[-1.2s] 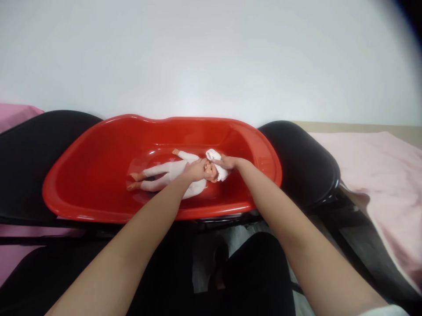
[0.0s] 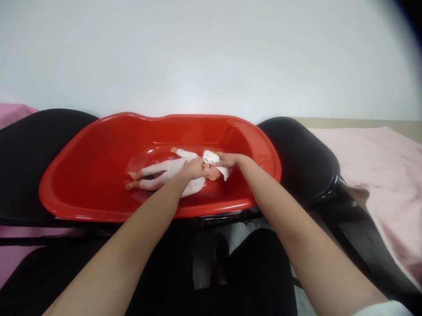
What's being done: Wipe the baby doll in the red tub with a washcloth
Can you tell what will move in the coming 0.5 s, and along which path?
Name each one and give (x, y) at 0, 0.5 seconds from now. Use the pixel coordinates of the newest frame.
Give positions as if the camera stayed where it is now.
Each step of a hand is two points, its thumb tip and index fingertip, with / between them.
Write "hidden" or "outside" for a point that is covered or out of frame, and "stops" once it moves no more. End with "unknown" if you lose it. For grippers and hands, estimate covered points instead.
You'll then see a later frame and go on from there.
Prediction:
right hand: (210, 165)/(213, 156) (215, 150)/(219, 165)

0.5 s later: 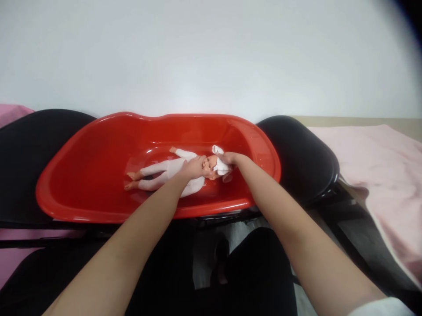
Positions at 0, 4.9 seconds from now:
white washcloth: (221, 164) (206, 180)
right hand: (215, 150)/(218, 165) (211, 185)/(215, 183)

